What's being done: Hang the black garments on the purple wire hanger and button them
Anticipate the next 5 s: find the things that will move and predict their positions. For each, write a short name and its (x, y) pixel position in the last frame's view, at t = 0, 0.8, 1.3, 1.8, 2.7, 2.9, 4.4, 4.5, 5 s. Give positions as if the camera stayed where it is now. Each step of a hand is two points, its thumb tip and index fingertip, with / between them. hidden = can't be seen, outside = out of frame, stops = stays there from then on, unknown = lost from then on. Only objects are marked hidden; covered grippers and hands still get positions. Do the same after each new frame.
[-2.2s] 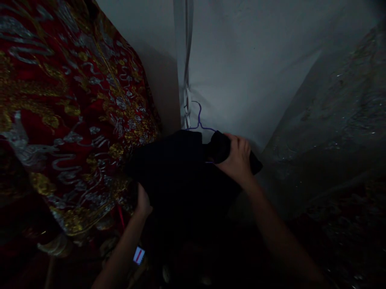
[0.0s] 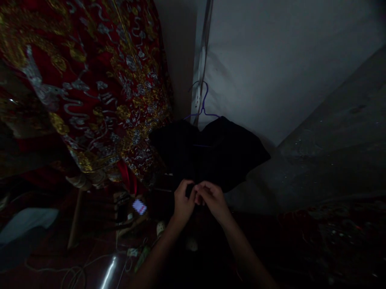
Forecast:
black short-sleeved garment: (202, 165) (185, 160) (187, 154) (193, 160) (187, 183) (186, 186) (196, 165) (195, 166) (212, 168)
purple wire hanger: (203, 112) (203, 112) (203, 112) (203, 112) (203, 112) (203, 112) (203, 112) (203, 112) (214, 100)
left hand: (194, 187)/(195, 185) (189, 139)/(194, 133) (187, 126)/(187, 126) unknown
right hand: (195, 185)/(196, 193) (192, 135)/(194, 142) (195, 138)/(197, 145) (193, 163)/(194, 169) (202, 142)/(200, 145) (204, 147)/(204, 151) unknown

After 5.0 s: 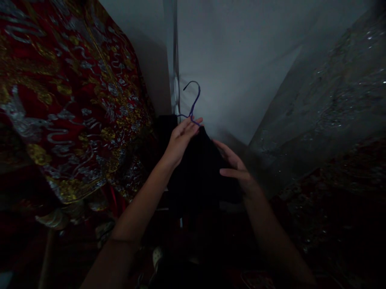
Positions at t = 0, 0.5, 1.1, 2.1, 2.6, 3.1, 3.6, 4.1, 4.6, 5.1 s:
black short-sleeved garment: (198, 173) (176, 205) (182, 184) (177, 168) (176, 167) (171, 160) (169, 165) (166, 163) (167, 165) (177, 169)
purple wire hanger: (191, 117) (183, 169) (178, 127) (170, 123) stops
left hand: (199, 125)/(198, 120) (187, 174)/(182, 182) (180, 125)/(180, 132) (181, 185)/(182, 186) (177, 163)/(177, 157) (160, 130)/(163, 132) (170, 145)/(171, 144) (163, 138)/(164, 138) (165, 137)/(165, 138) unknown
right hand: (220, 169)/(211, 142) (229, 183)/(217, 180) (185, 173)/(184, 189) (179, 175)/(181, 185) (174, 141)/(176, 152) (175, 161)/(177, 169) (172, 145)/(174, 153) (175, 152)/(176, 160) (175, 150)/(177, 157) (178, 176)/(180, 183)

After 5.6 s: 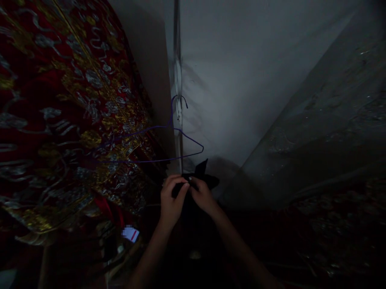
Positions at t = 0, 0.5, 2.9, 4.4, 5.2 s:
black short-sleeved garment: (192, 205) (186, 206) (187, 193) (173, 179) (174, 185)
left hand: (186, 184)/(186, 182) (172, 212)/(170, 215) (142, 147)/(144, 145) unknown
right hand: (185, 187)/(181, 184) (195, 162)/(185, 157) (243, 142)/(233, 145) (235, 139)/(230, 142) (183, 198)/(183, 203)

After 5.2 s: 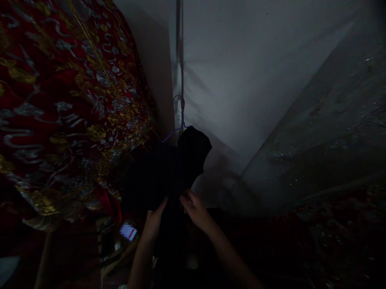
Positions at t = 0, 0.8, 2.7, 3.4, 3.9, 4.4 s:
black short-sleeved garment: (172, 183) (174, 175) (178, 178) (189, 199) (176, 229) (180, 212)
right hand: (179, 196)/(180, 201) (177, 197)/(176, 205) (182, 194)/(181, 200) (196, 196)/(197, 199) (179, 201)/(176, 206) (193, 156)/(187, 162)

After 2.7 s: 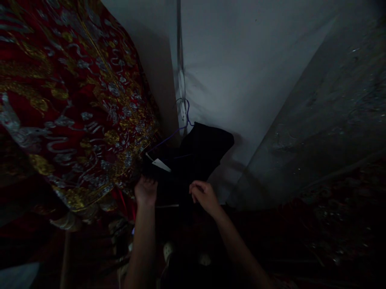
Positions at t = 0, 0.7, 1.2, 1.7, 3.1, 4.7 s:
black short-sleeved garment: (187, 173) (198, 191) (189, 219) (191, 204) (187, 200) (180, 192)
purple wire hanger: (188, 124) (188, 124) (188, 124) (188, 124) (192, 137) (192, 136)
right hand: (192, 187)/(191, 193) (205, 189)/(205, 192) (189, 194)/(187, 198) (199, 152)/(193, 158) (199, 164)/(197, 167) (199, 164)/(196, 167)

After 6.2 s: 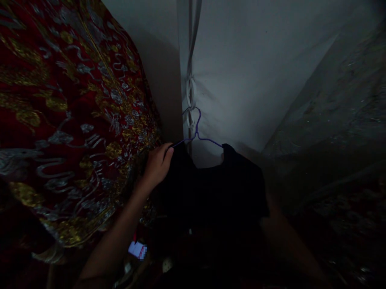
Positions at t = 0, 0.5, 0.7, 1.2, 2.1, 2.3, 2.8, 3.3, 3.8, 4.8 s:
black short-sleeved garment: (208, 197) (201, 196) (211, 195) (209, 213) (197, 179) (193, 185) (194, 183) (194, 185) (196, 189) (185, 187)
purple wire hanger: (197, 139) (196, 137) (196, 137) (191, 162) (183, 119) (191, 135) stops
left hand: (172, 149)/(176, 147) (166, 148)/(166, 145) (179, 144)/(179, 129) (202, 168)/(196, 156) (188, 121)/(186, 124) (195, 133)/(191, 137) (194, 141)/(192, 142) (190, 147)/(192, 138) (206, 215)/(201, 203) (196, 209)/(195, 205)

